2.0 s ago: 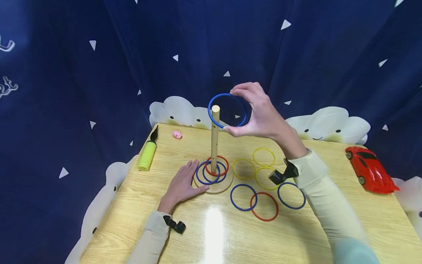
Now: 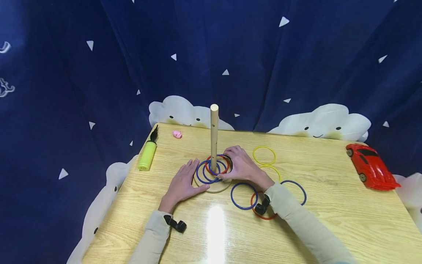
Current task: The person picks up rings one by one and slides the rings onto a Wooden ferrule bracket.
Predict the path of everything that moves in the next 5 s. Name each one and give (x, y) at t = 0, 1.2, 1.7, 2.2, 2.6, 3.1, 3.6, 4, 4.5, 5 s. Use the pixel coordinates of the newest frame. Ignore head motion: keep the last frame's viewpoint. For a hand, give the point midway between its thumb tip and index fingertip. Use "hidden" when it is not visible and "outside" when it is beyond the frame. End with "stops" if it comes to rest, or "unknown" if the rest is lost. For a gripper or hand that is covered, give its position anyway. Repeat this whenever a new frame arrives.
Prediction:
blue plastic ring: (292, 194) (292, 194) (292, 194) (292, 194) (293, 194) (294, 196) (294, 196) (292, 193) (286, 167) (271, 140)
right hand: (223, 165) (268, 175) (292, 187) (294, 194) (294, 195) (295, 198) (296, 197) (295, 195) (289, 168) (275, 142)

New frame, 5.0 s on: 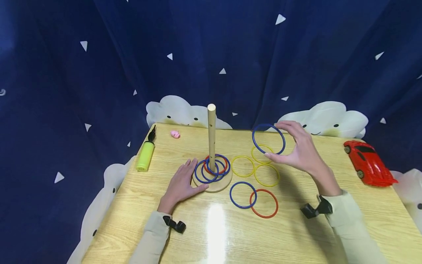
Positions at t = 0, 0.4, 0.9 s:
blue plastic ring: (269, 139) (254, 121) (233, 106)
right hand: (273, 141) (259, 123) (238, 108)

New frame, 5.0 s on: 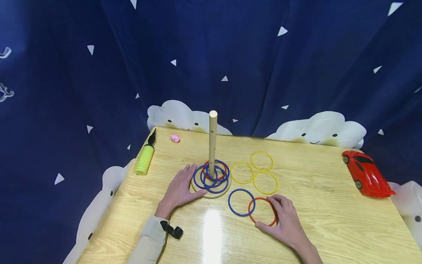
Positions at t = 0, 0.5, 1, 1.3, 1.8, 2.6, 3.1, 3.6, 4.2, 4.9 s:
red plastic ring: (262, 212) (266, 213) (272, 213) (276, 212) (274, 213) (270, 187) (251, 136) (217, 121) (215, 135) (213, 155)
right hand: (263, 211) (267, 214) (273, 214) (276, 213) (276, 214) (271, 187) (254, 136) (220, 123) (217, 136) (214, 155)

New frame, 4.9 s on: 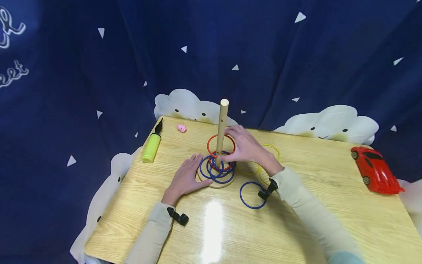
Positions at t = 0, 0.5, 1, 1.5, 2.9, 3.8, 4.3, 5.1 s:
red plastic ring: (221, 147) (220, 158) stops
right hand: (222, 147) (221, 156) (227, 157) (258, 168) (255, 198) stops

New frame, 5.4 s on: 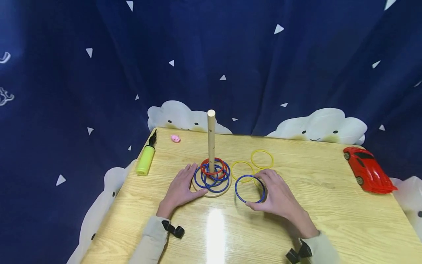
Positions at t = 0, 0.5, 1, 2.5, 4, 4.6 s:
blue plastic ring: (250, 189) (247, 150) (231, 119) (214, 173) stops
right hand: (252, 190) (250, 152) (235, 121) (215, 168) (258, 177) (269, 180)

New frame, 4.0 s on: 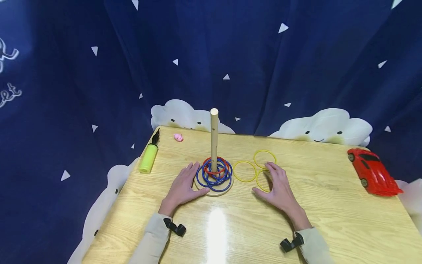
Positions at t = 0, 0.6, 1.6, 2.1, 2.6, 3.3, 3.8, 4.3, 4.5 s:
yellow plastic ring: (268, 180) (268, 181) (268, 183) (267, 184) (265, 184) (270, 162) (256, 130) (228, 114) (221, 114)
right hand: (260, 177) (272, 180) (270, 183) (269, 185) (267, 185) (273, 163) (260, 132) (233, 115) (227, 116)

